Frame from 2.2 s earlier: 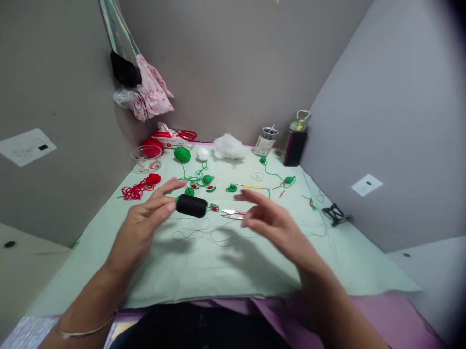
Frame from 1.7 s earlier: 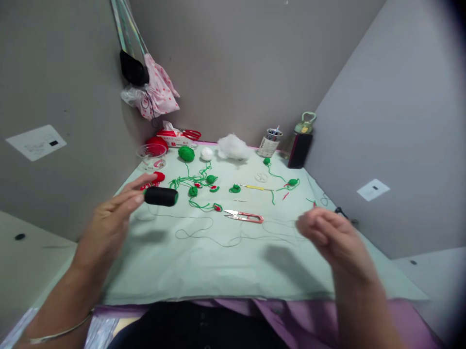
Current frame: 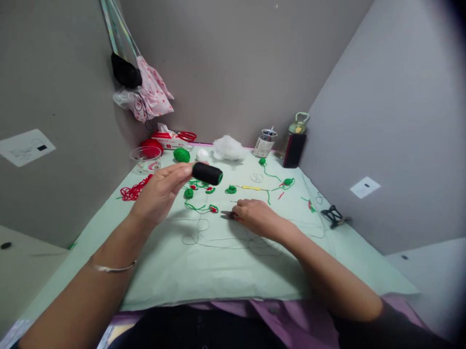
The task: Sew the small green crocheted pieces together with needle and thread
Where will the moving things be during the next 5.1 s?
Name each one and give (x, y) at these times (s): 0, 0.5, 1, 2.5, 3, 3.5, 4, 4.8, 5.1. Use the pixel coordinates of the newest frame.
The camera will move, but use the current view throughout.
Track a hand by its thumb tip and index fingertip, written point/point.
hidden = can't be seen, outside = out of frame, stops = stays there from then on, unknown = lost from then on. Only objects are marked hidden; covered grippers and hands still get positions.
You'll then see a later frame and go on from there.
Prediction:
black thread spool: (208, 174) (213, 172) (224, 180) hidden (298, 185) stops
orange thread snips: (232, 215) (247, 185) (237, 196) hidden hidden (260, 200) hidden hidden hidden
length of black thread: (237, 244) (252, 239) (250, 239) (257, 237) (254, 239) (248, 244) (254, 239) (252, 241) (239, 239)
left hand: (193, 166)/(199, 169) (206, 174)/(208, 174) (222, 193)/(224, 181) (224, 197)/(228, 190) (229, 203)/(228, 190) (235, 214)/(231, 190) (234, 207)/(228, 187) (226, 206)/(226, 189) (160, 208)/(156, 212)
right hand: (239, 217)/(238, 218) (248, 183)/(240, 189) (235, 191)/(230, 204) unknown

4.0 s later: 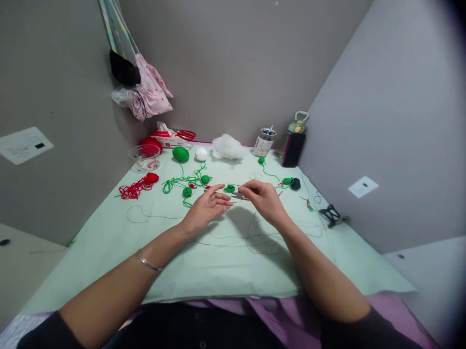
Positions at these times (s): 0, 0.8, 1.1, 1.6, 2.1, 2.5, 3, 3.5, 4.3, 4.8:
length of black thread: (251, 238) (249, 239) (237, 237) (238, 238) (238, 235) (235, 236) (233, 237) (234, 236) (247, 238) (245, 239)
left hand: (231, 206)/(226, 186) (223, 204)/(224, 188) (158, 207)/(154, 210) (165, 213)/(161, 216) (227, 186)/(229, 189) (156, 212)/(154, 214) (144, 209)/(143, 212) (145, 221)/(140, 224) (231, 192)/(234, 198) (230, 195)/(231, 199)
right hand: (237, 188)/(239, 194) (235, 189)/(236, 192) (238, 186)/(239, 189) (234, 191)/(235, 194) (235, 192)/(235, 194) (233, 193)/(234, 195) (231, 194)/(231, 197) (230, 196)/(231, 198) (228, 196)/(230, 198) (226, 196)/(228, 194)

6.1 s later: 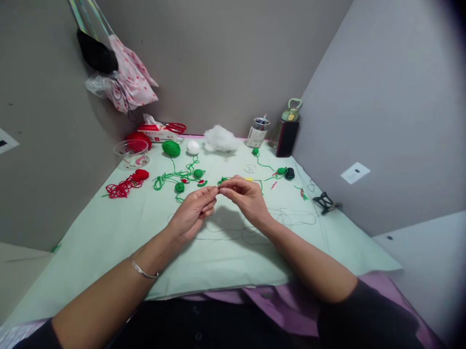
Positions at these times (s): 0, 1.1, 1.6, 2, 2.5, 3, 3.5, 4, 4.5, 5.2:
length of black thread: (240, 233) (242, 234) (240, 234) (241, 233) (235, 232) (239, 231) (259, 221) (254, 227) (254, 217) (224, 213)
left hand: (222, 187)/(220, 194) (223, 192)/(219, 199) (222, 193)/(220, 200) (223, 193)/(219, 201) (215, 185)/(216, 193) (223, 191)/(224, 200) (203, 185)/(204, 193) (214, 192)/(213, 199) (173, 172)/(173, 178) (209, 192)/(207, 200)
right hand: (219, 189)/(219, 189) (219, 190)/(221, 192) (218, 191)/(220, 193) (218, 192)/(220, 193) (223, 182)/(221, 185) (225, 182)/(226, 185) (322, 140)/(321, 150) (228, 191)/(220, 184) (315, 141)/(310, 152) (231, 188)/(229, 195)

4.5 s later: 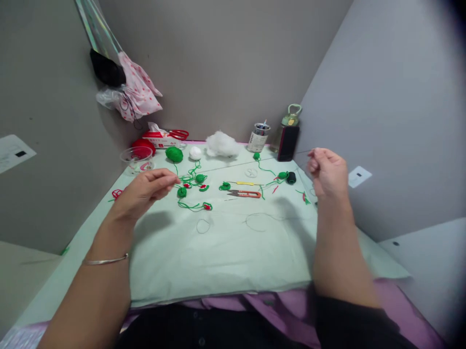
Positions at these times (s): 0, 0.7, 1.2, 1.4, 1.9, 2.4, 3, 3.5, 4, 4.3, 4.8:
length of black thread: (255, 221) (225, 217) (263, 191) (217, 198) (237, 171) (267, 192) (223, 196) (234, 180) (265, 182) (246, 192) (263, 187)
left hand: (176, 178)/(176, 183) (210, 197)/(208, 205) (197, 187)/(196, 194) (205, 192)/(204, 200) (192, 183)/(190, 191) (216, 200)/(212, 208) (216, 199)/(214, 203) (206, 190)/(204, 195) (177, 183)/(173, 186) (199, 183)/(198, 181) (213, 193)/(215, 202)
right hand: (314, 146)/(310, 156) (231, 192)/(230, 199) (274, 170)/(273, 166) (231, 199)/(221, 180) (278, 162)/(276, 169) (216, 209)/(210, 204) (231, 189)/(233, 195) (255, 170)/(255, 176) (273, 158)/(273, 165) (251, 173)/(252, 178) (271, 159)/(270, 166)

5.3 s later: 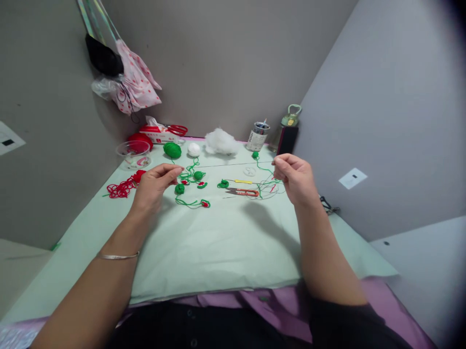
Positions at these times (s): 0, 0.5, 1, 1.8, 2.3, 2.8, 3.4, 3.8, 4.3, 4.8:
length of black thread: (229, 165) (240, 209) (232, 214) (231, 215) (236, 216) (232, 217) (229, 216) (228, 216) (219, 190) (219, 190)
left hand: (182, 169)/(180, 170) (174, 164)/(168, 172) (201, 178)/(195, 189) (205, 180)/(205, 191) (224, 204)/(225, 214) (204, 183)/(209, 191) (207, 185)/(211, 197) (215, 198)/(223, 178) (217, 203)/(225, 178) (218, 204)/(226, 178)
right hand: (275, 160)/(274, 167) (234, 194)/(230, 198) (229, 196)/(226, 199) (218, 191)/(220, 195) (223, 187)/(224, 190) (231, 178)/(229, 181) (226, 188)/(223, 191) (222, 191)/(222, 196) stops

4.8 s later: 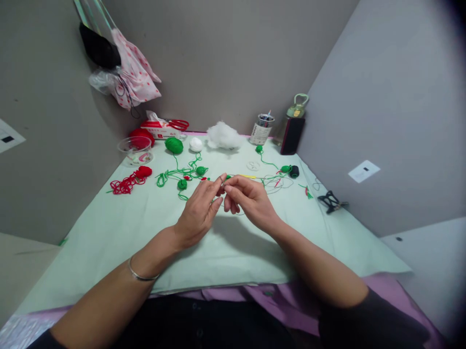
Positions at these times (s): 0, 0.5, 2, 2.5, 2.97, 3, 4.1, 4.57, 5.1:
length of black thread: (222, 185) (222, 185) (221, 188) (228, 209) (217, 200) (217, 200) (210, 207) (241, 197) (216, 191)
left hand: (221, 200)/(229, 173) (222, 201)/(229, 174) (220, 199)/(228, 177) (219, 195)/(228, 181) (216, 187)/(216, 190) (216, 187)/(215, 190) (202, 187)/(199, 190) unknown
right hand: (224, 186)/(222, 192) (224, 186)/(223, 193) (222, 189)/(222, 195) (223, 187)/(223, 193) (221, 193)/(220, 196) (221, 194)/(219, 196) (220, 216)/(215, 219) (302, 192)/(294, 198) (308, 197)/(309, 205)

